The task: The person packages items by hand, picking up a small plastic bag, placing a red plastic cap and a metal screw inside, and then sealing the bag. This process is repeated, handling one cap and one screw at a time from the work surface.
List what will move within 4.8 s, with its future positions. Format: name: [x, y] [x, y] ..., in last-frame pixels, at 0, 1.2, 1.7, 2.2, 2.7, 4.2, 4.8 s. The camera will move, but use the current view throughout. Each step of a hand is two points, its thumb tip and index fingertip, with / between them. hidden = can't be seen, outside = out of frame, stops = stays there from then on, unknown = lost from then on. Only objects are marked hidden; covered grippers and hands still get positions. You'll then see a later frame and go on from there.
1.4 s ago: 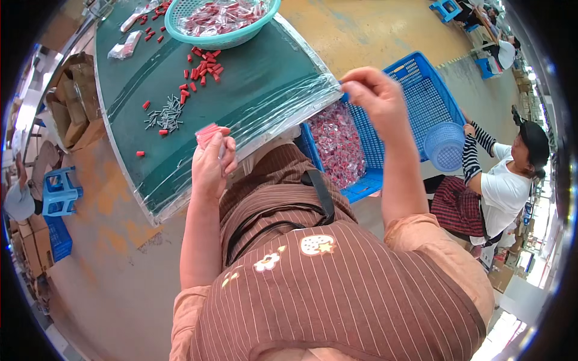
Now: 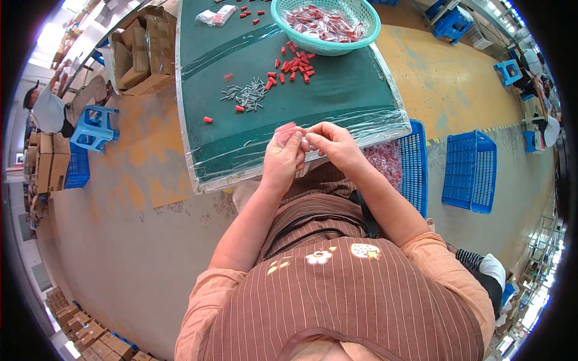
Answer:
stack of small zip bags: [285, 133] [287, 139] [284, 140] [299, 142] [270, 143] [225, 160] [225, 159]
small clear zip bag: [299, 140] [305, 138] [302, 136] [313, 138] [287, 143] [236, 149] [236, 148]
left hand: [297, 132]/[304, 133] [309, 138]/[309, 140] [303, 137]/[300, 140] [317, 143]/[312, 143] [287, 141]/[284, 144] [233, 153]/[234, 153] [234, 151]/[234, 151]
right hand: [308, 135]/[308, 139] [314, 135]/[314, 132] [309, 133]/[314, 132] [319, 137]/[318, 135] [295, 152]/[295, 147] [272, 106]/[275, 106] [278, 110]/[280, 105]

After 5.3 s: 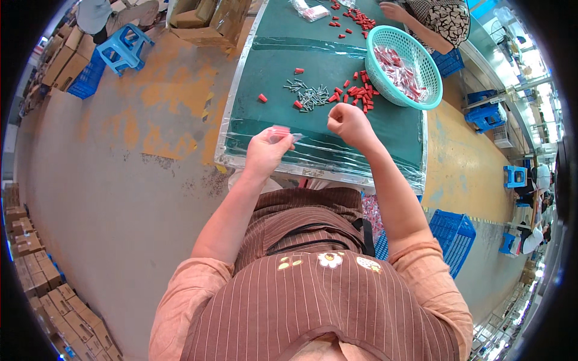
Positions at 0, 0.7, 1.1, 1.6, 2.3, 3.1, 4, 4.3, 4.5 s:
stack of small zip bags: [279, 134] [321, 131] [317, 131] [269, 118] [258, 130] [263, 137] [293, 115] [311, 134] [310, 134]
small clear zip bag: [295, 137] [330, 142] [327, 143] [289, 129] [278, 134] [282, 136] [308, 123] [323, 142] [324, 144]
red plastic cap: [298, 105] [298, 105] [298, 105] [298, 105] [298, 105] hidden [312, 113] hidden hidden
small metal screws: [324, 127] [335, 140] [327, 144] [290, 131] [279, 135] [283, 137] hidden hidden hidden
left hand: [293, 135]/[290, 133] [332, 141]/[330, 139] [325, 139]/[323, 137] [281, 127]/[280, 124] [270, 132]/[270, 132] [275, 135]/[273, 133] [306, 119]/[304, 119] [322, 139]/[319, 138] [322, 140]/[319, 140]
right hand: [331, 123]/[333, 120] [341, 148]/[342, 140] [333, 149]/[332, 146] [320, 143]/[317, 136] [328, 108]/[328, 106] [301, 75]/[300, 74] [318, 118]/[317, 110] [332, 147]/[330, 141] [335, 150]/[334, 144]

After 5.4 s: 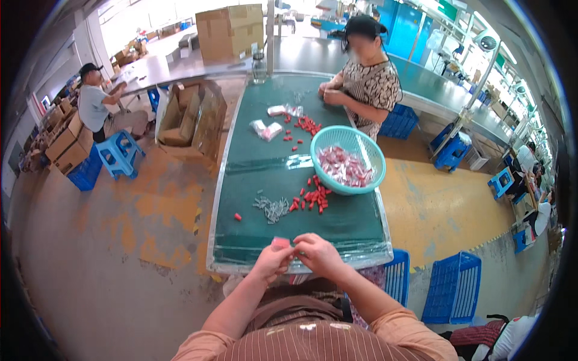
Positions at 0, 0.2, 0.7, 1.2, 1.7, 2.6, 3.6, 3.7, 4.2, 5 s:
stack of small zip bags: [280, 243] [283, 236] [283, 248] [285, 245] [274, 247] [293, 246] [294, 245] [294, 248] [293, 254] [282, 248]
small clear zip bag: [294, 253] [301, 238] [300, 248] [303, 246] [298, 248] [375, 268] hidden hidden hidden hidden
small clear zip bag: hidden hidden hidden hidden hidden hidden [316, 246] [312, 250] [312, 253] [300, 251]
red plastic cap: hidden hidden [300, 251] [303, 249] [295, 249] [376, 271] hidden hidden hidden hidden
left hand: [292, 247]/[290, 251] [298, 241]/[297, 242] [299, 249]/[298, 250] [300, 246]/[300, 246] [291, 245]/[290, 245] [300, 241]/[309, 245] [306, 245]/[310, 245] [307, 249]/[308, 250] [310, 255]/[310, 256] [297, 253]/[293, 254]
right hand: [300, 256]/[300, 252] [306, 240]/[309, 237] [307, 251]/[309, 247] [310, 246]/[310, 237] [306, 249]/[306, 240] [382, 268]/[382, 261] [323, 249]/[323, 248] [321, 256]/[320, 253] [318, 255]/[318, 247] [308, 257]/[314, 251]

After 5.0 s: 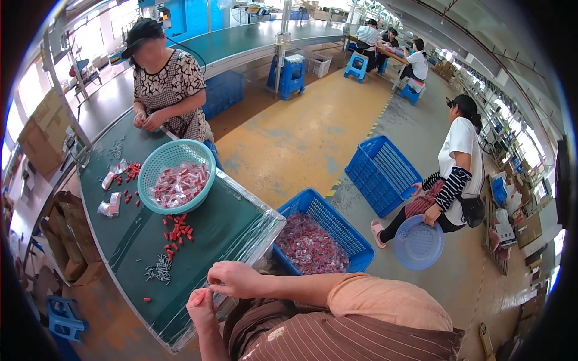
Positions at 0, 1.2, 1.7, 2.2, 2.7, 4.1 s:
stack of small zip bags: [197, 298] [208, 297] [198, 298] [184, 304] [187, 306] [189, 265]
small clear zip bag: [209, 288] [223, 288] [205, 291] [188, 290] [194, 291] [196, 268]
left hand: [211, 291]/[210, 294] [222, 288]/[220, 292] [201, 291]/[203, 293] [187, 298]/[189, 299] [191, 298]/[191, 298] [197, 268]/[198, 267]
right hand: [217, 289]/[216, 281] [224, 284]/[225, 281] [211, 289]/[209, 288] [173, 262]/[170, 260] [179, 262]/[178, 259] [196, 267]/[193, 266]

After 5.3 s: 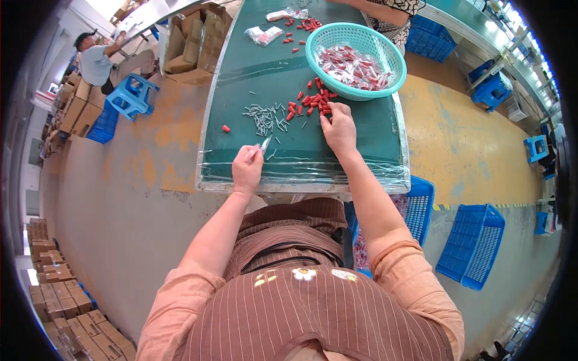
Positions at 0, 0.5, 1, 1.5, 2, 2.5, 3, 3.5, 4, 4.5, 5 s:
stack of small zip bags: [254, 153] [243, 150] [234, 146] [231, 150] [236, 138] [244, 139] [293, 145] [292, 149] [295, 150] [296, 154] [287, 156]
small clear zip bag: [265, 144] [262, 141] [249, 139] [243, 141] [258, 138] [261, 142] [303, 150] [299, 155] [307, 160] [304, 166] [301, 165]
red plastic cap: hidden hidden hidden hidden hidden hidden hidden hidden [309, 156] [302, 170] [305, 172]
small metal screws: [265, 145] [256, 142] [248, 140] [252, 139] [257, 138] [259, 147] hidden hidden hidden hidden hidden
left hand: [259, 153]/[259, 153] [252, 151]/[250, 153] [241, 146]/[240, 143] [237, 147]/[236, 145] [245, 142]/[246, 148] [254, 143]/[252, 142] [301, 149]/[298, 146] [300, 154]/[299, 151] [304, 156]/[305, 157] [307, 159]/[305, 159] [299, 161]/[297, 167]
right hand: [324, 118]/[327, 108] [314, 121]/[315, 123] [302, 127]/[303, 128] [296, 130]/[299, 131] [297, 135]/[301, 134] [296, 138]/[300, 136] [308, 154]/[309, 149] [306, 159]/[305, 153] [319, 160]/[318, 156] [309, 166]/[309, 153] [308, 167]/[309, 160]

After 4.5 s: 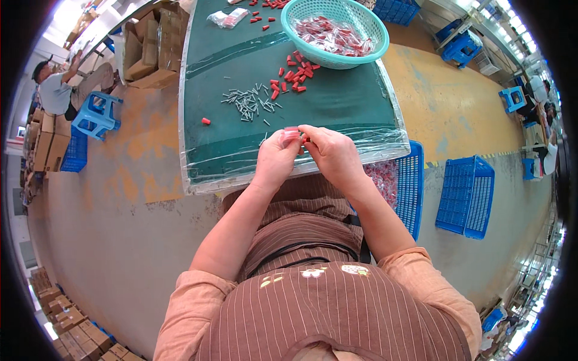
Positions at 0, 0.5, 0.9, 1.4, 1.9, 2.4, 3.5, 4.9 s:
stack of small zip bags: [290, 134] [280, 138] [285, 138] [289, 145] [294, 145] [293, 145] [302, 143] [297, 149]
small clear zip bag: [302, 145] [298, 144] [302, 147] [311, 149] [319, 151] [320, 147] [383, 171] hidden
red plastic cap: [301, 150] [304, 151] [307, 152] [310, 154] [317, 158] [318, 149] hidden hidden
red plastic cap: [306, 139] hidden hidden hidden [322, 150] [324, 147] hidden hidden
left hand: [303, 138]/[300, 138] [295, 141]/[293, 148] [301, 144]/[297, 150] [308, 145]/[305, 147] [310, 149]/[310, 148] [314, 147]/[314, 145] [311, 144]/[316, 146] [321, 148]/[320, 144]
right hand: [308, 144]/[306, 131] [306, 146]/[306, 138] [311, 152]/[310, 146] [318, 147]/[319, 144] [331, 151]/[332, 146] [331, 147]/[331, 143] [387, 176]/[389, 164] [339, 152]/[338, 149]

